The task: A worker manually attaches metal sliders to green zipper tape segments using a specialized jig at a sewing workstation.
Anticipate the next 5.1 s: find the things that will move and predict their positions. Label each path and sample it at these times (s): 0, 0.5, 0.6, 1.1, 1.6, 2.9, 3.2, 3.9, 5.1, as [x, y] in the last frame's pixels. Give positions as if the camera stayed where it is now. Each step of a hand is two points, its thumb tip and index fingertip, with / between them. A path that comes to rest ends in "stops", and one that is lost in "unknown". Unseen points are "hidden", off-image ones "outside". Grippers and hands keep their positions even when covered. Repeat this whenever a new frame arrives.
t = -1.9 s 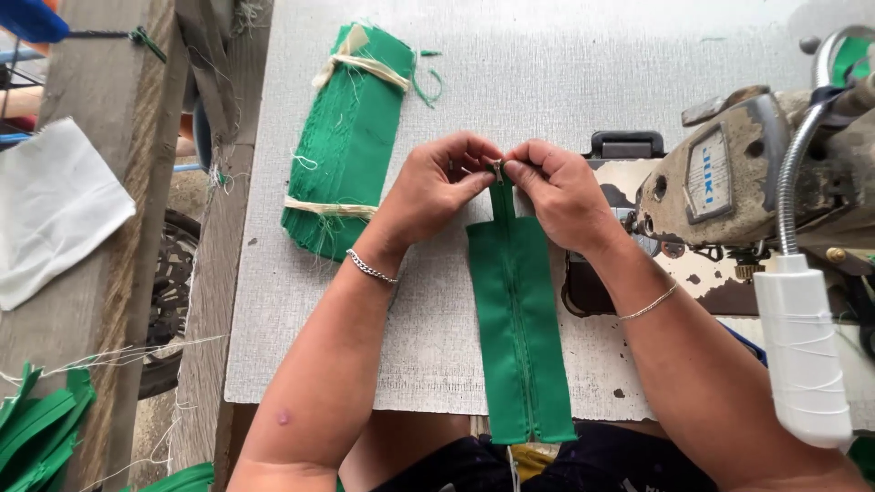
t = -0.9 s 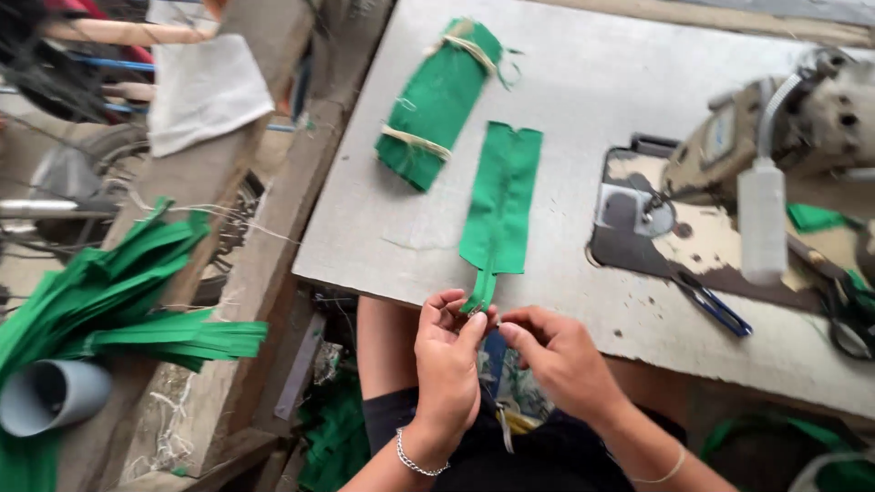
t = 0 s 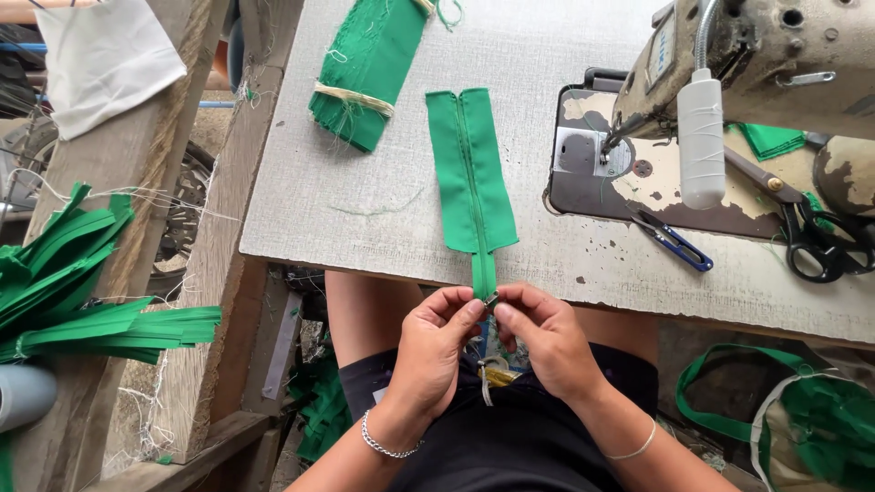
green zipper with fabric panels: [472, 182] [501, 180] [510, 169] [531, 129] [544, 131] [559, 136] stops
small metal zipper slider: [489, 302] [559, 232] [573, 218] [643, 146] [654, 144] [647, 151] [646, 147] [650, 146] [653, 144]
left hand: [482, 304]/[476, 297] [551, 285]/[539, 306] [572, 269]/[567, 283] [655, 173]/[652, 179] [669, 168]/[664, 175] [686, 179]/[680, 179] [677, 175]/[672, 177] [646, 173]/[649, 180] [668, 158]/[660, 164]
right hand: [500, 309]/[488, 299] [556, 280]/[552, 297] [582, 265]/[570, 279] [648, 161]/[629, 166] [660, 155]/[641, 163] [653, 164]/[641, 169] stops

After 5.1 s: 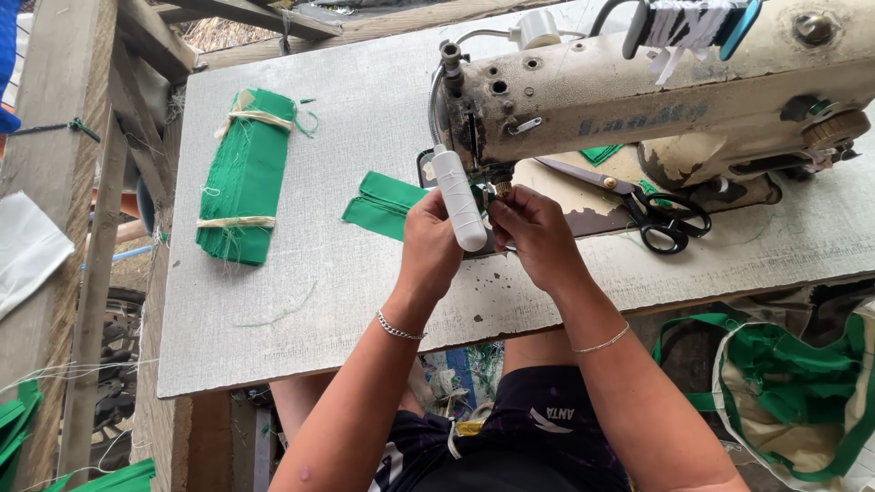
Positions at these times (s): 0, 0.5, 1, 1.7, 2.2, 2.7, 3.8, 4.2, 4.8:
green zipper with fabric panels: [398, 209] [404, 213] [400, 233] [379, 262] [366, 275] [404, 352] [403, 368] [392, 372] [394, 377]
small metal zipper slider: [487, 190] [488, 192] [461, 225] [412, 288] [396, 300] [382, 306] [390, 323] [383, 324] [378, 324]
left hand: [484, 204]/[483, 209] [479, 220]/[477, 225] [461, 288]/[472, 272] [403, 301]/[393, 288] [390, 309]/[389, 302] [377, 314]/[373, 315] [378, 324]/[384, 321] stops
right hand: [496, 208]/[489, 216] [490, 202]/[490, 211] [476, 278]/[477, 289] [423, 298]/[423, 297] [419, 310]/[420, 297] [418, 314]/[417, 302] [412, 321]/[410, 319] [399, 330]/[400, 330] [394, 331]/[391, 322]

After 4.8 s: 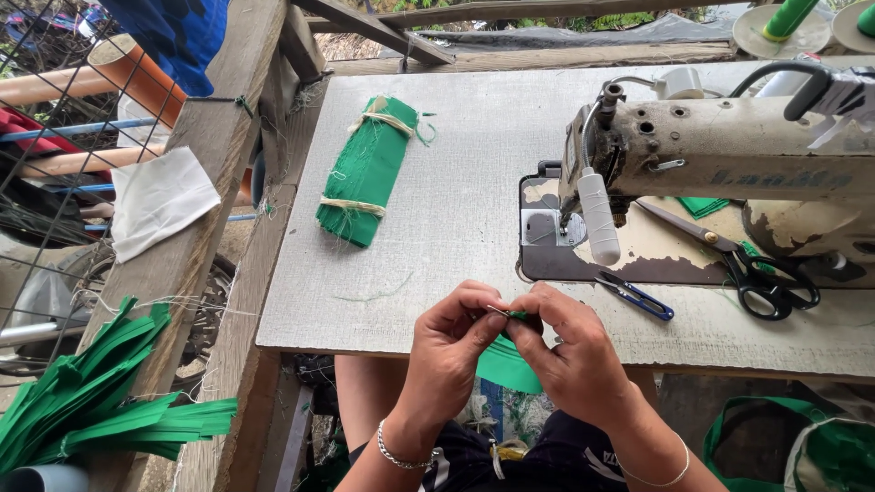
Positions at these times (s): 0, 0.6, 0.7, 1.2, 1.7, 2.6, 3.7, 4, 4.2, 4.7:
small metal zipper slider: [500, 312] [485, 306] [485, 311] [482, 318] [485, 327] [487, 329] [487, 329] [487, 328] [505, 332] [509, 338]
left hand: [503, 315]/[505, 312] [487, 315]/[484, 307] [486, 314]/[484, 310] [484, 321]/[482, 319] [485, 325]/[487, 329] [488, 325]/[492, 331] [483, 326]/[489, 330] [484, 324]/[486, 328] [494, 334]/[492, 321] [495, 335]/[499, 332]
right hand: [509, 323]/[507, 314] [502, 317]/[508, 314] [500, 320]/[504, 319] [501, 322]/[506, 332] [501, 337]/[507, 343] [510, 330]/[505, 337] [507, 329]/[503, 334] stops

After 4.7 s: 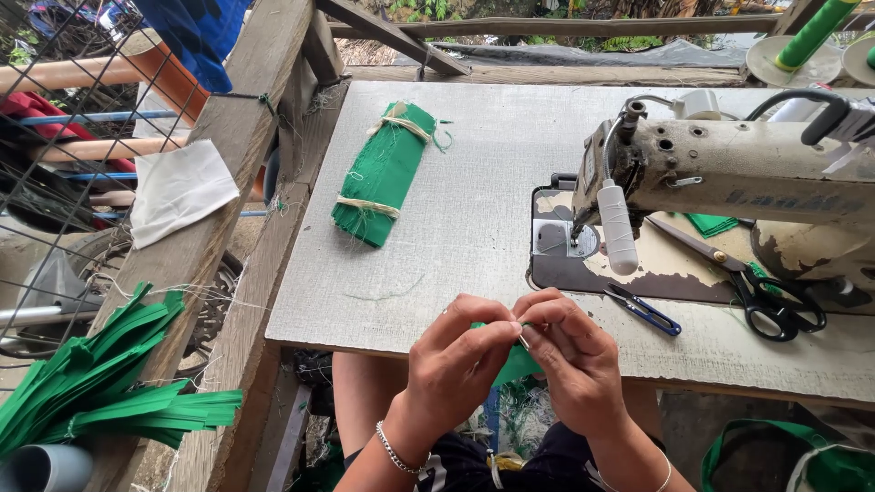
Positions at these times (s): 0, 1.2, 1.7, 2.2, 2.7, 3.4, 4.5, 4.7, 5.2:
green zipper with fabric panels: [517, 364] [504, 381] [503, 377] [502, 377] [508, 368] [505, 374] [508, 375] [514, 374] [504, 368]
small metal zipper slider: [522, 339] [496, 327] [498, 320] [498, 312] [507, 318] [513, 342] [509, 330] [516, 326] [490, 304]
left hand: [511, 333]/[517, 330] [495, 322]/[496, 325] [497, 323]/[494, 326] [500, 316]/[495, 316] [497, 325]/[496, 317] [498, 333]/[509, 334] [501, 325]/[506, 326] [505, 327]/[513, 328] [487, 309]/[484, 304]
right hand: [527, 331]/[523, 332] [514, 336]/[511, 332] [514, 342]/[511, 337] [508, 331]/[509, 326] [521, 331]/[518, 324] [523, 342]/[519, 338] [523, 330]/[514, 334] [525, 326]/[518, 335] [514, 318]/[500, 310]

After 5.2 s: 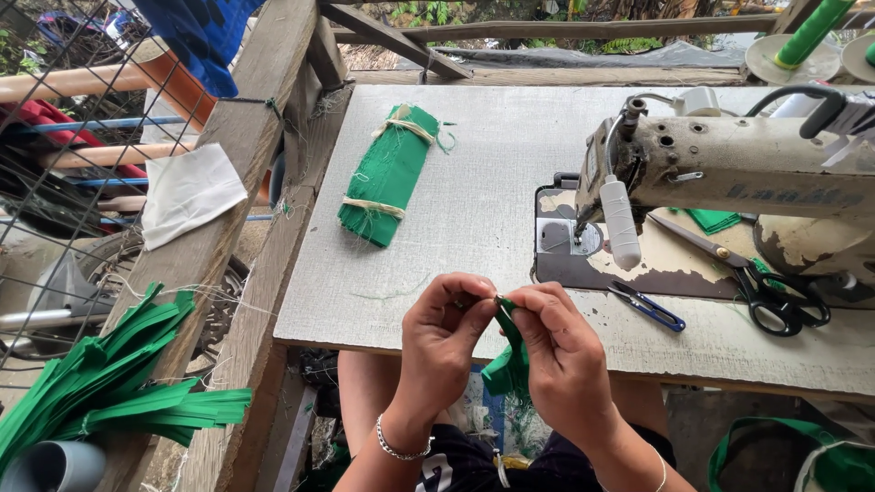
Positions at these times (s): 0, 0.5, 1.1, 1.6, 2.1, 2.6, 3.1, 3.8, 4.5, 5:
green zipper with fabric panels: [510, 362] [427, 266] [429, 241] [438, 245] [440, 241] [495, 241] [514, 241] stops
small metal zipper slider: [495, 299] hidden hidden [471, 331] [479, 328] [545, 277] [607, 229] [610, 230] stops
left hand: [492, 305]/[489, 299] [359, 262]/[344, 234] [442, 316]/[446, 318] [465, 324]/[466, 325] [473, 327]/[463, 321] [577, 276]/[565, 267] [607, 242]/[600, 241] [614, 238]/[605, 244] [612, 241]/[601, 235] [611, 244]/[598, 229]
right hand: [518, 313]/[505, 305] [348, 221]/[347, 223] [453, 319]/[446, 296] [476, 329]/[470, 327] [487, 324]/[481, 322] [589, 279]/[584, 282] [611, 237]/[605, 241] [610, 242]/[600, 244] [613, 244]/[616, 254] [624, 244]/[613, 250]

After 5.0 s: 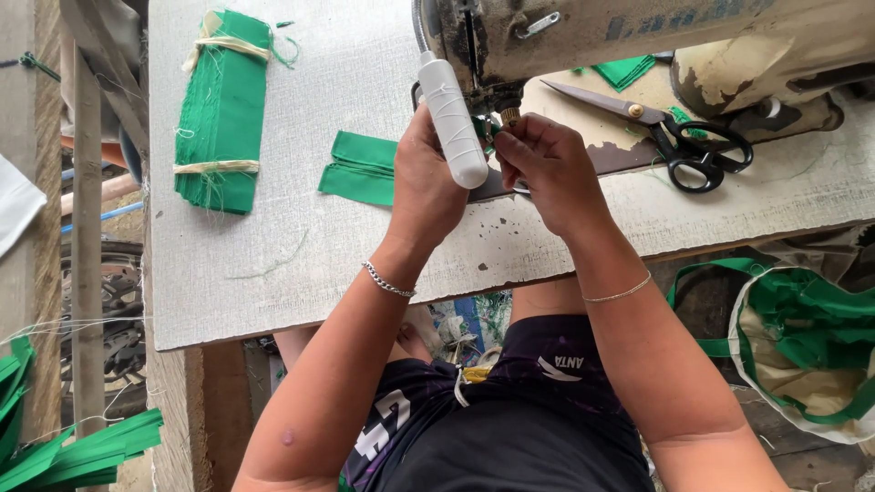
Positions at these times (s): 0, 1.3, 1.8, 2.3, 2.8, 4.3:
green zipper with fabric panels: [380, 171] [377, 174] [380, 174] [383, 175] [376, 178] [342, 173]
left hand: [485, 144]/[465, 130] [495, 145]/[481, 145] [493, 145]/[485, 144] [487, 142]/[468, 137] [499, 135]/[487, 139] [435, 230]/[413, 213]
right hand: [506, 137]/[497, 147] [491, 132]/[489, 135] [495, 130]/[493, 134] [495, 125]/[495, 130] [495, 124]/[494, 130] [443, 215]/[446, 224]

